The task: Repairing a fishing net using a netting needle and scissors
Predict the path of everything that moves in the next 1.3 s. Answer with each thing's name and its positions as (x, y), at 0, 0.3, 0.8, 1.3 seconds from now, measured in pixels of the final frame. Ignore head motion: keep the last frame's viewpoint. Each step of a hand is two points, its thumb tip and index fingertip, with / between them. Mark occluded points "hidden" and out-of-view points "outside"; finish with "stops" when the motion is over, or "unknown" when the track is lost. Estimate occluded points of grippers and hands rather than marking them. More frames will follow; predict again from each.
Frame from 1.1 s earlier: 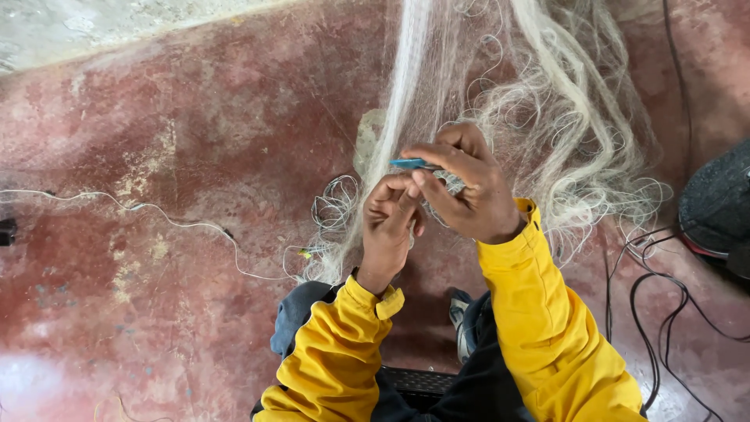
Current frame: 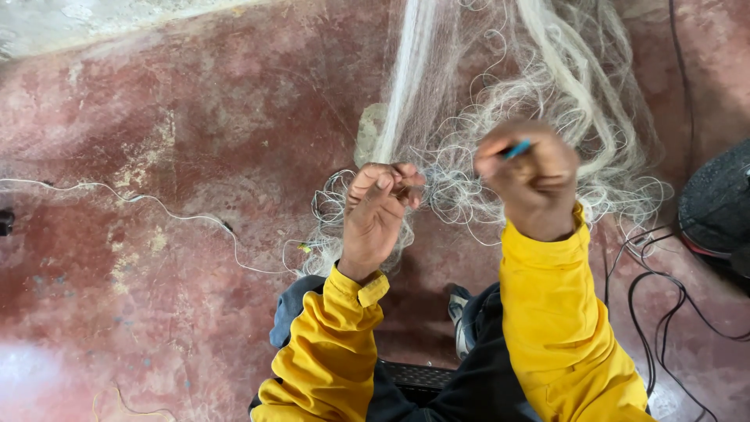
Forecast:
blue netting needle: (516, 149) (459, 200) (477, 188) (466, 172)
white fishing net: (408, 94) (403, 95) (388, 99) (374, 101)
left hand: (383, 177)/(392, 176) (384, 178)/(392, 179) (376, 172)/(382, 171) (368, 172)/(373, 174)
right hand: (481, 160)/(491, 150) (426, 188)/(412, 181) (433, 203)/(432, 195) (422, 174)/(426, 156)

